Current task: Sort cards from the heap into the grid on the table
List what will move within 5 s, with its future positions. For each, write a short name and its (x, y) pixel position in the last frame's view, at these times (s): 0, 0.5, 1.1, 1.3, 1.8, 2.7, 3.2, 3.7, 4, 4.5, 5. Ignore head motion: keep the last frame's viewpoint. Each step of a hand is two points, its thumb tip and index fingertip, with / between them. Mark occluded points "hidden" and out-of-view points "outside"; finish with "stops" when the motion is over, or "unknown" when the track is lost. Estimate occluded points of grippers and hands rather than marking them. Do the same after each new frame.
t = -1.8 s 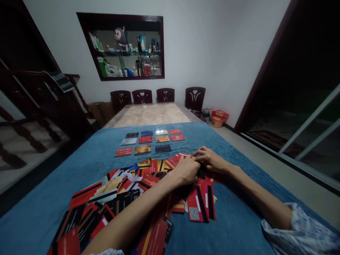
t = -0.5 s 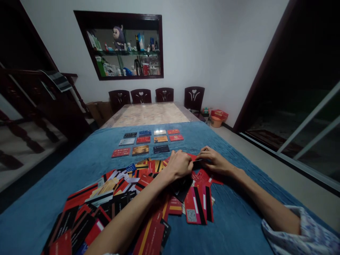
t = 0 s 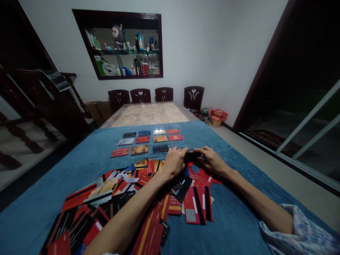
black card with white text: (192, 155) (192, 154) (191, 152) (191, 152) (191, 151) (178, 150) (165, 149) (154, 148) (147, 146) (137, 143) (130, 139)
left hand: (181, 158)/(188, 152) (179, 159)/(185, 153) (179, 158)/(185, 148) (179, 158)/(185, 149) (181, 156)/(186, 147) (171, 155)/(172, 146) (157, 155)/(161, 146) (147, 155)/(150, 146) (141, 153)/(144, 146) (132, 151)/(135, 144) (124, 146)/(129, 139)
right hand: (199, 157)/(192, 152) (198, 158)/(191, 149) (197, 157)/(192, 147) (198, 157)/(192, 147) (198, 156)/(193, 146) (186, 154)/(182, 144) (174, 154)/(170, 144) (163, 153)/(160, 144) (157, 151)/(153, 143) (147, 148)/(145, 142) (138, 144)/(138, 138)

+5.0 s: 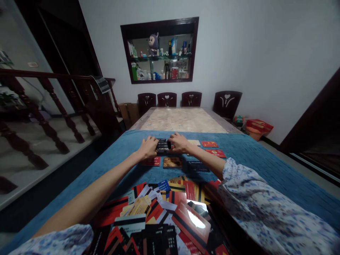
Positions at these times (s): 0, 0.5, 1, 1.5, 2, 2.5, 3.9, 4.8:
left hand: (155, 151)/(159, 145) (153, 145)/(157, 142) (152, 144)/(157, 141) (153, 145)/(156, 143) (154, 145)/(156, 143) (154, 144)/(156, 143) (184, 156)/(185, 157) (230, 189)/(234, 188)
right hand: (169, 152)/(169, 145) (166, 145)/(166, 140) (165, 144)/(165, 140) (166, 144)/(165, 141) (166, 143)/(165, 141) (167, 143)/(164, 141) (201, 160)/(200, 161) (246, 196)/(236, 184)

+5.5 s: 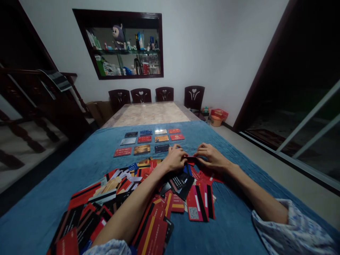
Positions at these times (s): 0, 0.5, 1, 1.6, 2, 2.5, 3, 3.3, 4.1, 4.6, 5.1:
red card with gold emblem: (191, 158) (191, 155) (191, 152) (195, 152) (191, 152) (190, 153) (191, 153) (189, 153) (190, 146) (183, 140) (178, 135)
left hand: (186, 159)/(188, 159) (182, 156)/(187, 156) (183, 156)/(188, 155) (180, 154)/(189, 149) (184, 154)/(190, 151) (180, 156)/(187, 151) (180, 156)/(186, 151) (180, 155)/(185, 150) (181, 153)/(183, 144) (176, 147)/(178, 140) (172, 140)/(174, 136)
right hand: (196, 158)/(193, 159) (198, 155)/(194, 154) (199, 153)/(197, 154) (197, 149)/(194, 148) (193, 153)/(189, 152) (196, 156)/(191, 149) (197, 158)/(191, 149) (197, 158)/(190, 147) (196, 151)/(191, 142) (190, 146)/(185, 137) (185, 140)/(180, 133)

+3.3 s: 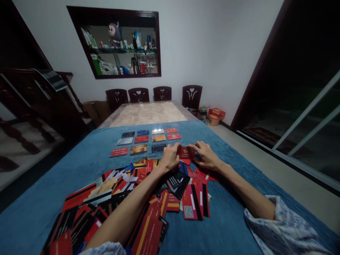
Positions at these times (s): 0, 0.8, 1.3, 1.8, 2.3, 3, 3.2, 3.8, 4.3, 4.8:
red card with gold emblem: (185, 152) (186, 146) (180, 139) (175, 134) stops
left hand: (176, 155)/(181, 150) (178, 152)/(180, 144) (173, 147)/(175, 140) (169, 140)/(170, 136) stops
right hand: (194, 158)/(186, 147) (193, 151)/(187, 142) (187, 146)/(181, 137) (182, 140)/(177, 133) (181, 140)/(176, 134) (179, 139)/(177, 137) (178, 139)/(176, 136) (184, 138)/(178, 134) (194, 145)/(191, 145) (206, 156)/(204, 158)

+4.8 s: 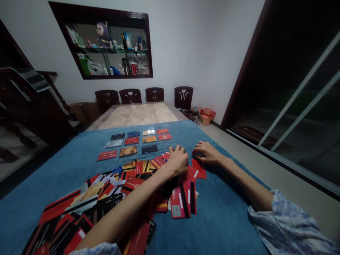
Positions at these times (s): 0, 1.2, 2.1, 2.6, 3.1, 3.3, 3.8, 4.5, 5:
red card with gold emblem and black stripe: (199, 169) (203, 164) (199, 159) (197, 162) (193, 160) (192, 157) (190, 155) (191, 155) (190, 151)
left hand: (187, 164)/(186, 161) (199, 170)/(199, 170) (192, 166)/(194, 162) (191, 165)/(190, 167) (185, 160)/(188, 162) (182, 159)/(188, 155) (180, 159)/(185, 154) (180, 160)/(183, 152) (180, 158)/(183, 150)
right hand: (195, 155)/(193, 157) (214, 164)/(198, 159) (202, 163)/(196, 155) (199, 164)/(196, 161) (199, 156)/(196, 159) (199, 155)/(194, 156) (198, 155)/(193, 152) (194, 158)/(189, 150) (194, 155)/(190, 146)

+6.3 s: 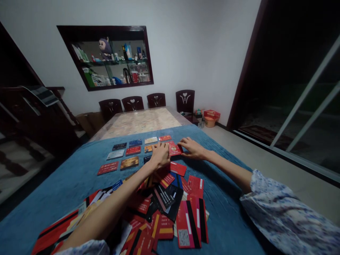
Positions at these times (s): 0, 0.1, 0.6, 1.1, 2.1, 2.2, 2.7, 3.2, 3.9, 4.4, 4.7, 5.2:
red card with gold emblem and black stripe: (175, 149) (172, 147) (168, 143) (168, 144) stops
left hand: (169, 156)/(169, 150) (167, 155)/(168, 148) (163, 149)/(164, 145) (162, 149)/(164, 146) unknown
right hand: (182, 154)/(177, 147) (180, 152)/(176, 145) (175, 147)/(171, 141) (175, 147)/(171, 142) (175, 148)/(171, 143) (175, 147)/(171, 144) (174, 146)/(172, 142) (176, 152)/(174, 153) (170, 173)/(170, 170) (167, 183)/(171, 175) (169, 184)/(173, 174) (173, 184)/(175, 176)

